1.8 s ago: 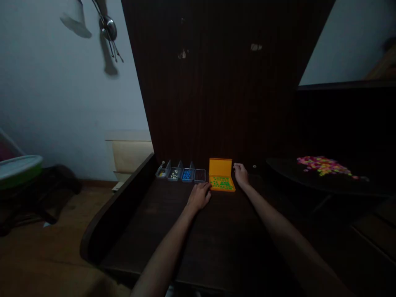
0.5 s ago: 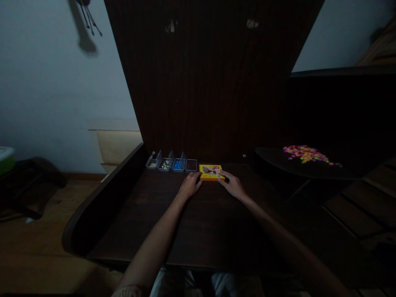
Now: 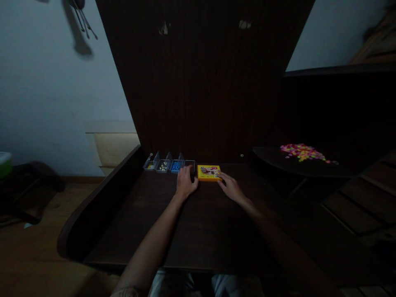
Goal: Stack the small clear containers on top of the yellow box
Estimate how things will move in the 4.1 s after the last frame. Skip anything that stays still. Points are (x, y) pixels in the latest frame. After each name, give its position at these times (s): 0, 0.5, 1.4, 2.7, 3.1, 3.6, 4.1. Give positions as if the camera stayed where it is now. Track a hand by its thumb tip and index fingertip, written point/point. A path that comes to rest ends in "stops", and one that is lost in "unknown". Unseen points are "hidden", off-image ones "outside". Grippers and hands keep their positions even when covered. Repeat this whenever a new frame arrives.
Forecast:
clear container with dark contents: (190, 165) (189, 167) (188, 175) (186, 179) (183, 177) (199, 187) (201, 193)
left hand: (194, 177)/(193, 167) (182, 167)/(177, 163) (176, 175)/(175, 173) (188, 187)/(170, 166) (185, 184)/(171, 168) (194, 195)/(192, 181) (196, 200)/(197, 189)
right hand: (218, 180)/(214, 175) (218, 182)/(214, 175) (218, 182)/(214, 175) (219, 183)/(215, 176) (219, 183)/(215, 175) (216, 185)/(213, 178) (207, 199)/(203, 183)

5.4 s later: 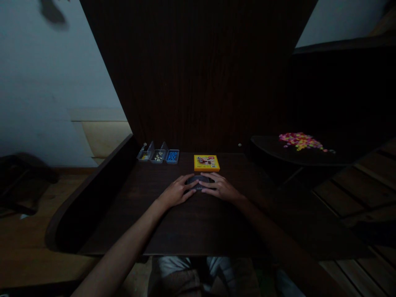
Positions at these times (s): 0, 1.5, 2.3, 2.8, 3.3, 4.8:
clear container with dark contents: (199, 181) (206, 162) stops
clear container with blue beads: (173, 156) (173, 156) (172, 157) (173, 156) (176, 165) (198, 183)
left hand: (194, 192)/(200, 182) (201, 169)/(202, 160) (174, 164)/(160, 148) (177, 160)/(163, 147) (176, 170)/(166, 156) (193, 191)/(201, 182)
right hand: (204, 191)/(198, 183) (210, 166)/(209, 158) (210, 171)/(213, 155) (210, 171)/(212, 156) (210, 171)/(213, 155) (202, 191)/(194, 181)

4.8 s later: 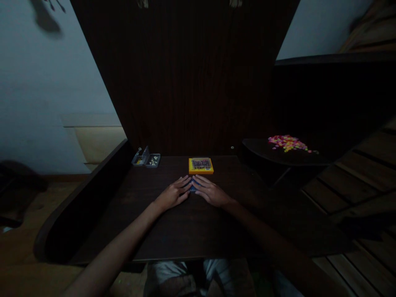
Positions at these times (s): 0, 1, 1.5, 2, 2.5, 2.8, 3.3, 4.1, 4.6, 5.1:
clear container with blue beads: (192, 186) (201, 159) stops
clear container with pale beads: (153, 160) (153, 160) (153, 160) (153, 160) (152, 160) (153, 161) (169, 174) (192, 187) stops
left hand: (188, 194)/(195, 185) (199, 164)/(199, 153) (199, 166)/(199, 156) (180, 162)/(174, 148) (157, 164)/(148, 152) (157, 164)/(150, 153) (168, 180)/(167, 166) (188, 195)/(196, 188) (191, 196)/(197, 190) (191, 193)/(194, 176)
right hand: (196, 193)/(189, 184) (206, 163)/(203, 155) (206, 166)/(203, 156) (209, 169)/(209, 154) (190, 203)/(183, 190) (190, 202)/(184, 190) (192, 198)/(188, 181) (196, 194)/(191, 184) (196, 194)/(191, 186) (197, 191)/(195, 181)

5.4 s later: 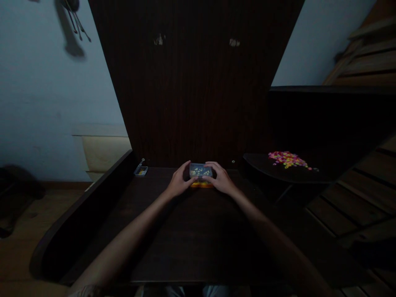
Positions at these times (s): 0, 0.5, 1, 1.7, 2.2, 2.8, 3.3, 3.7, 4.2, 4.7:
tiny clear container with yellow pieces: (142, 172) (142, 172) (142, 172) (142, 172) (142, 171) (143, 171) (154, 168) (193, 195) (194, 206) (193, 206)
left hand: (197, 178)/(192, 162) (201, 173)/(196, 159) (200, 173)/(195, 161) (198, 180)/(194, 162) (156, 174)/(149, 160) (147, 174)/(137, 164) (152, 172)/(151, 165) (188, 201)/(191, 192) (190, 210)/(195, 201) (190, 213)/(196, 203)
right hand: (204, 177)/(203, 167) (207, 172)/(206, 161) (207, 172)/(205, 162) (207, 174)/(206, 162) (200, 200)/(194, 189) (194, 213)/(189, 202) (194, 211)/(190, 196) (196, 207)/(199, 185) (195, 211)/(190, 195) (196, 211)/(190, 199)

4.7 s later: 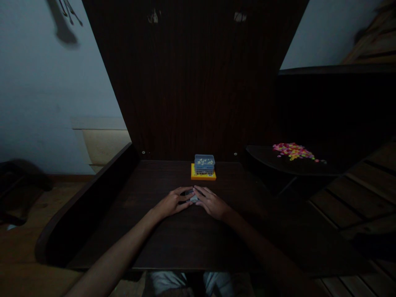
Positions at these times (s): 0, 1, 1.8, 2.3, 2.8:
tiny clear container with yellow pieces: (194, 198) (200, 184) (205, 156) stops
left hand: (190, 204)/(196, 195) (191, 194)/(191, 177) (191, 196)/(193, 188) (190, 191)/(189, 180) (195, 179)/(194, 174)
right hand: (197, 203)/(190, 191) (205, 190)/(198, 179) (208, 160)/(203, 153) (213, 166)/(216, 152) (210, 179)/(210, 167)

